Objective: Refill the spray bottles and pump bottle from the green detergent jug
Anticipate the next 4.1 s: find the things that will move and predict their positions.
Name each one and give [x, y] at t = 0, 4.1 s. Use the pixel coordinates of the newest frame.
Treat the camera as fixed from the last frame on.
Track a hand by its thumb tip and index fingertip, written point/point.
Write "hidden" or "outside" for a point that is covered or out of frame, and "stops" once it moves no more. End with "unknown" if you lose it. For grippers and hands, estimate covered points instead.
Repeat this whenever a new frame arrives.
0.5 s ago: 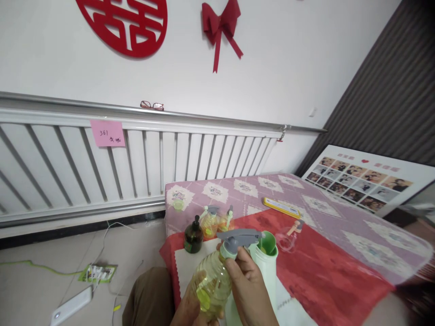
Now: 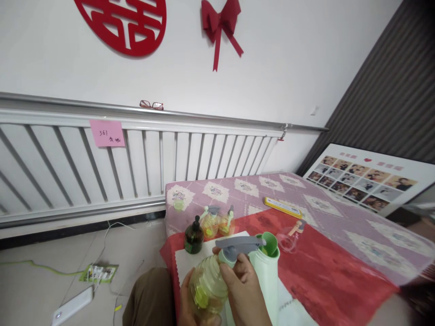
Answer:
yellow-green spray bottle: [210, 284] [336, 299]
left hand: [214, 308]/[193, 269] [226, 279]/[216, 258]
right hand: [220, 261]/[220, 250] [326, 309]/[314, 264]

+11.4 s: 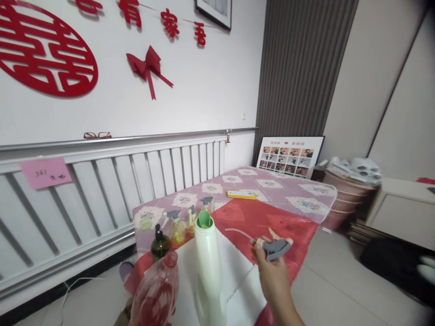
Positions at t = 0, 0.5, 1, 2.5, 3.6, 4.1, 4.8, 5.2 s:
clear pink bottle: hidden hidden [168, 230] hidden [174, 215] [176, 213] stops
grey and pink spray head: [275, 248] [250, 265] [247, 267] stops
right hand: [255, 241]/[260, 237] [236, 258]/[237, 258] [233, 262]/[234, 260] stops

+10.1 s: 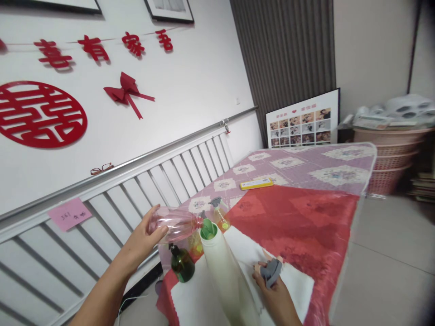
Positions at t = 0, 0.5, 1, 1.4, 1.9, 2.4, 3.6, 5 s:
clear pink bottle: [175, 224] [175, 223] [175, 222] [175, 221] [176, 220] [177, 216] [180, 214] [184, 316]
grey and pink spray head: [272, 271] [272, 271] [271, 271] [272, 271] [271, 272] [272, 271] [271, 271] [253, 264]
left hand: [167, 221]/[160, 205] [167, 222]/[160, 204] [168, 220]/[160, 203] [168, 219]/[161, 202] [169, 217]/[162, 199] [173, 214]/[164, 193] [179, 216]/[169, 188] [162, 320]/[174, 304]
right hand: [255, 270]/[257, 265] [255, 268]/[258, 265] [255, 269]/[257, 265] [255, 269]/[257, 265] [255, 268]/[257, 264] [255, 269]/[258, 265] [254, 268]/[257, 264] [229, 260]/[236, 256]

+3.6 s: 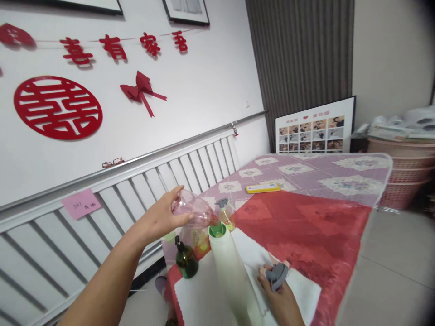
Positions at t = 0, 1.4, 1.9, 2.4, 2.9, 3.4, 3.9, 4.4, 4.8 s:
clear pink bottle: [193, 211] [189, 310] [191, 316] [195, 320] outside outside outside outside outside
grey and pink spray head: [277, 275] [267, 263] [272, 270] [230, 290] [220, 297] [220, 299] [221, 284] [198, 297] [196, 290]
left hand: [193, 213]/[182, 186] [169, 311]/[180, 298] [170, 316]/[180, 301] [170, 318]/[187, 300] [170, 323]/[186, 305] outside/[190, 307] [173, 324]/[191, 305] [171, 324]/[189, 307] [173, 322]/[188, 312]
right hand: [260, 271]/[263, 267] [242, 258]/[248, 255] [243, 269]/[251, 260] [210, 307]/[216, 291] [200, 317]/[206, 294] [200, 319]/[204, 298] [209, 304]/[211, 274] [189, 320]/[188, 293] [190, 312]/[188, 301]

